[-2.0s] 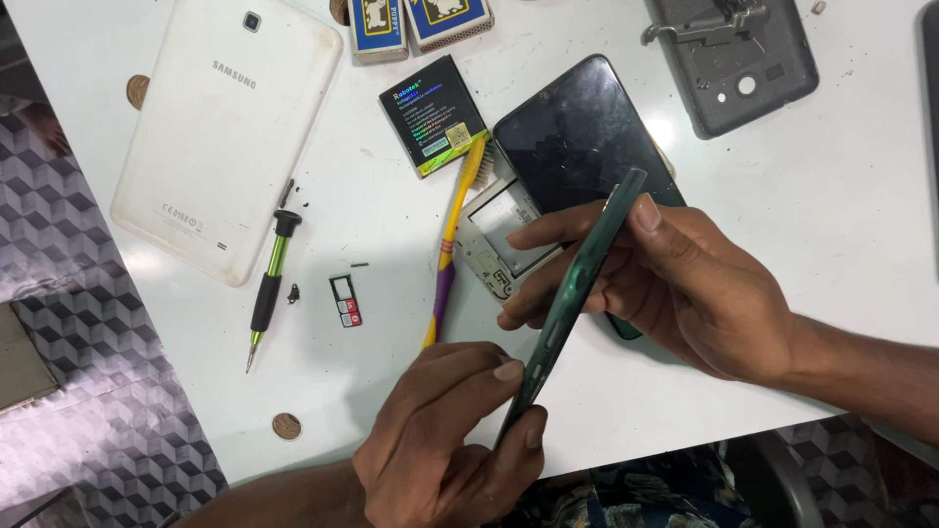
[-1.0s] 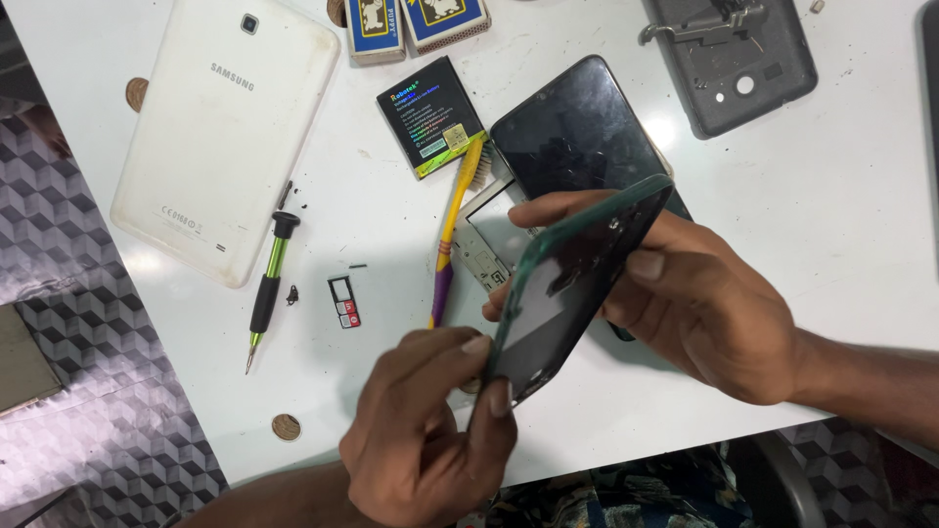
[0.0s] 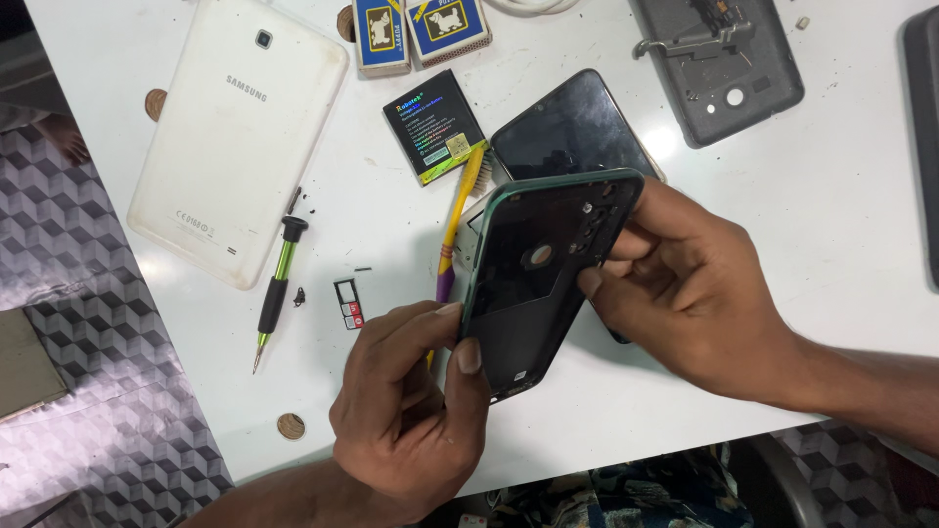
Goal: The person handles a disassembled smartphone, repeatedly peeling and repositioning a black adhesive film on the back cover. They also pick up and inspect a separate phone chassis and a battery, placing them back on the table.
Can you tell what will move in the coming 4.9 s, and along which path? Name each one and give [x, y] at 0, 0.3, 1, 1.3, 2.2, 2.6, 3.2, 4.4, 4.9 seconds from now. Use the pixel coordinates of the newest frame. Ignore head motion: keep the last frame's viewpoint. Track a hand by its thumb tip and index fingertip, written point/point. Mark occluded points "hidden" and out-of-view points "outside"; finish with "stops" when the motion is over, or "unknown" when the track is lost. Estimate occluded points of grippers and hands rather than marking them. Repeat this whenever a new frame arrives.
green phone back cover with black interior: [540, 280] [542, 281] [559, 283] [557, 285] [550, 290] [546, 273] [548, 272] [555, 271] [557, 268]
left hand: [469, 335]/[439, 308] [469, 333]/[440, 305] [485, 351]/[458, 329] [490, 356]/[461, 337] [530, 383]/[488, 316] [501, 338]/[495, 296] [507, 347]/[501, 293] [519, 353]/[503, 298] [517, 351]/[503, 299]
right hand: [594, 284]/[560, 220] [629, 304]/[565, 216] [639, 263]/[564, 210] [638, 265]/[561, 220] [581, 304]/[537, 243] [590, 287]/[548, 228] [593, 280]/[546, 234] [597, 281]/[549, 235] [595, 279]/[555, 243]

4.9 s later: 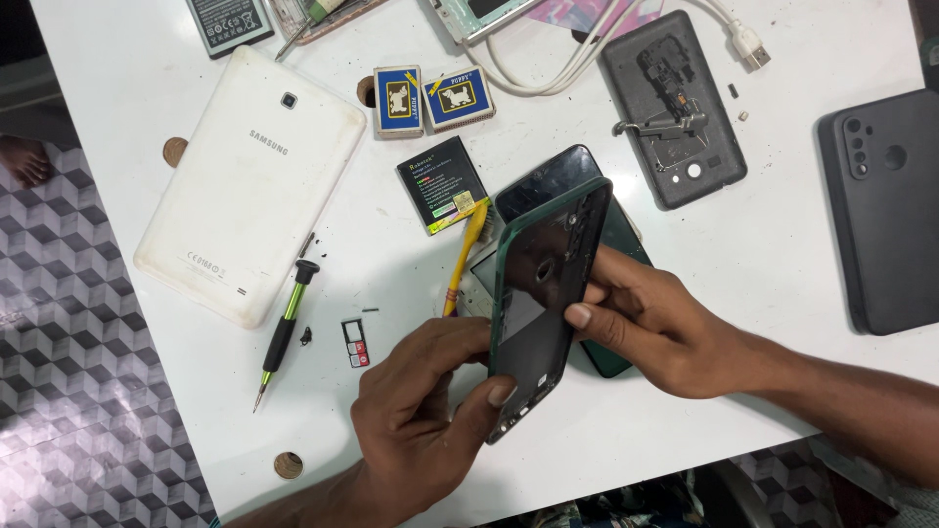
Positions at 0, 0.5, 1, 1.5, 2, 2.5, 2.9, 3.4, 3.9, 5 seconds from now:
green phone back cover with black interior: [543, 305] [559, 253] [531, 275] [496, 361] [493, 360] [494, 356] [513, 332] [507, 323] [516, 292] [585, 252]
short dark side button: hidden hidden hidden hidden hidden hidden hidden hidden [411, 311] [377, 274]
left hand: [507, 381]/[495, 332] [414, 321]/[407, 278] [423, 309]/[424, 284] [488, 373]/[509, 339] [505, 370]/[516, 323] [518, 395]/[527, 355] [336, 304]/[335, 284] [364, 278]/[356, 242] [356, 294]/[366, 263] [344, 292]/[340, 263]
right hand: [576, 316]/[540, 282] [590, 290]/[563, 232] [575, 304]/[550, 248] [550, 370]/[508, 314] [547, 373]/[514, 337] [557, 363]/[509, 321] [556, 338]/[515, 295] [548, 335]/[514, 296] [561, 324]/[535, 265] [610, 301]/[595, 255]

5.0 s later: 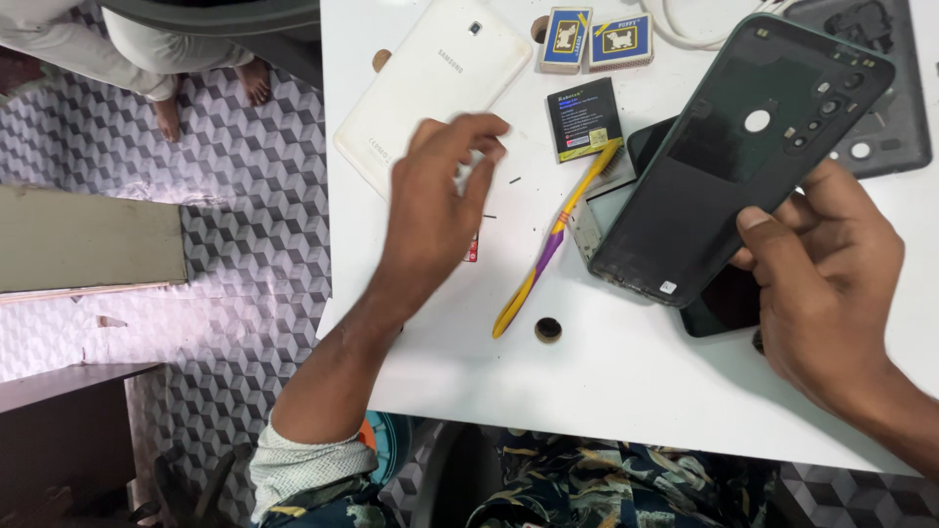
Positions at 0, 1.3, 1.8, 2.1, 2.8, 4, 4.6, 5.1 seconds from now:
green phone back cover with black interior: [734, 164] [673, 197] [682, 226] [679, 234] [676, 228] [650, 190] [651, 202] [639, 208]
left hand: [497, 158]/[500, 132] [515, 179]/[516, 164] [554, 215]/[576, 201] [583, 276]/[653, 254] [585, 268]/[654, 256] [553, 241]/[570, 204] [569, 246]/[597, 225] [530, 227]/[585, 210]
right hand: [748, 218]/[744, 170] [729, 229]/[729, 152] [708, 214]/[666, 182] [693, 222]/[653, 184] [707, 229]/[671, 182] [719, 219]/[739, 151] [723, 228]/[741, 172] [713, 246]/[729, 176]

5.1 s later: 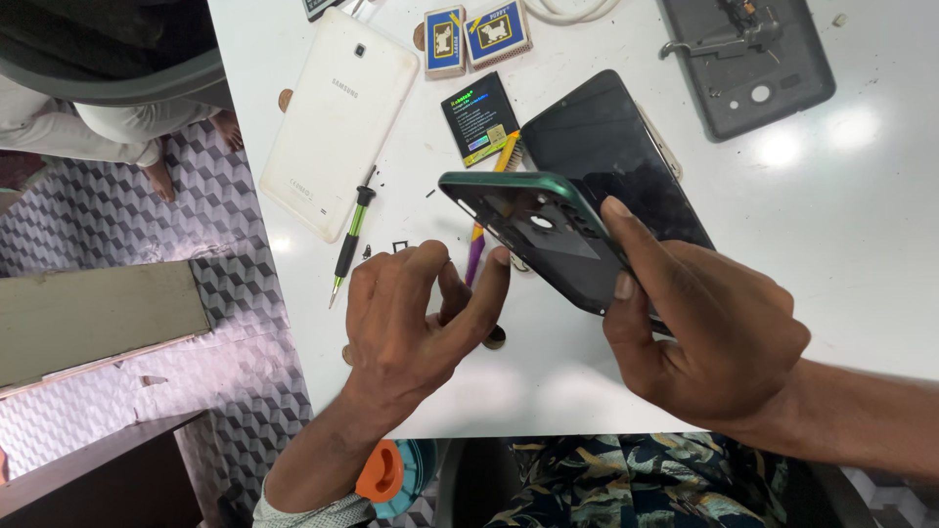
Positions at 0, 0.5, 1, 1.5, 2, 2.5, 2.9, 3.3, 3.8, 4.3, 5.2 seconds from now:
green phone back cover with black interior: [555, 242] [543, 250] [547, 253] [549, 256] [550, 260] [562, 258] [571, 268] [582, 274] [605, 284] [604, 282] [590, 267]
left hand: [468, 271]/[506, 253] [460, 276]/[514, 254] [469, 271]/[476, 266] [464, 277]/[482, 268] [508, 298]/[523, 266] [441, 272]/[444, 250] [461, 280]/[469, 265] [461, 287]/[471, 273] [471, 286]/[491, 274] [468, 293]/[488, 277] [472, 300]/[472, 281]
right hand: [632, 267]/[618, 207] [631, 279]/[613, 219] [634, 277]/[617, 220] [637, 284]/[623, 227] [641, 291]/[624, 229] [642, 285]/[631, 227] [640, 281]/[635, 223] [638, 279]/[629, 210] [639, 271]/[608, 220] [634, 271]/[608, 221] [640, 269]/[626, 206]

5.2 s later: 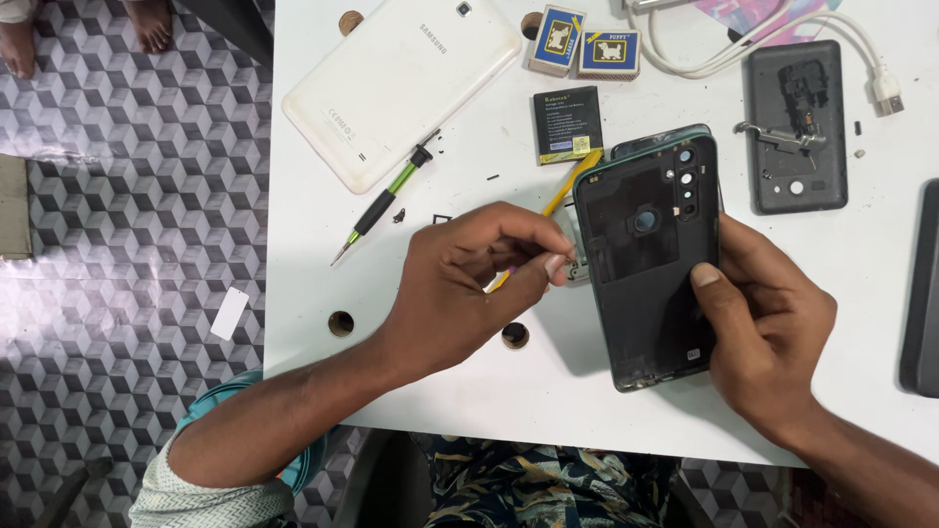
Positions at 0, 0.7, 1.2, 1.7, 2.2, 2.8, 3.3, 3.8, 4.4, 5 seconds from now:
green phone back cover with black interior: [653, 261] [651, 264] [637, 266] [649, 256] [639, 257] [632, 261] [629, 264] [617, 267] [623, 269] [662, 242]
left hand: [553, 267]/[564, 247] [556, 262]/[541, 226] [553, 261]/[536, 228] [542, 260]/[532, 232] [537, 261]/[523, 235] [529, 264]/[516, 242] [531, 270]/[508, 241] [528, 274]/[502, 247] [527, 273]/[503, 248] [541, 266]/[543, 236]
right hand: [708, 271]/[708, 210] [714, 275]/[725, 217] [711, 282]/[718, 225] [718, 267]/[723, 211] [712, 273]/[716, 218] [711, 280]/[710, 229] [710, 279]/[710, 231] [699, 291]/[693, 239] [715, 295]/[707, 241] [735, 262]/[743, 211]

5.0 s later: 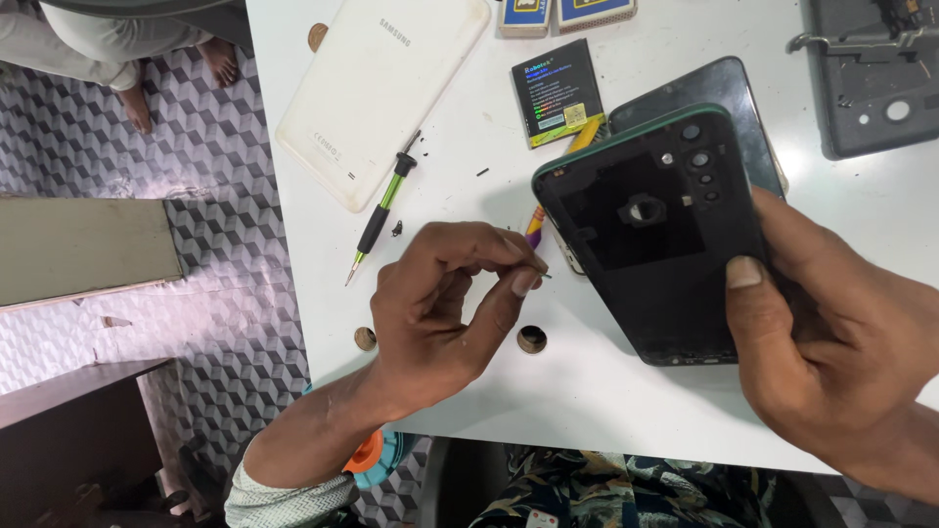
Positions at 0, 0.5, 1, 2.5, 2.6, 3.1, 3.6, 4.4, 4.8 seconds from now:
green phone back cover with black interior: [656, 239] [664, 242] [682, 238] [666, 244] [666, 245] [668, 246] [666, 248] [662, 253] [654, 276]
left hand: [520, 278]/[510, 250] [518, 271]/[543, 253] [506, 269]/[542, 279] [532, 271]/[544, 254] [527, 270]/[546, 253] [531, 280]/[555, 265] [517, 269]/[539, 255] [529, 270]/[545, 254] [530, 276]/[544, 261]
right hand: [745, 258]/[750, 196] [748, 260]/[743, 190] [765, 259]/[761, 185] [755, 261]/[759, 188] [758, 264]/[757, 189] [757, 261]/[755, 193] [757, 267]/[758, 195] [732, 267]/[727, 195] [718, 272]/[690, 210]

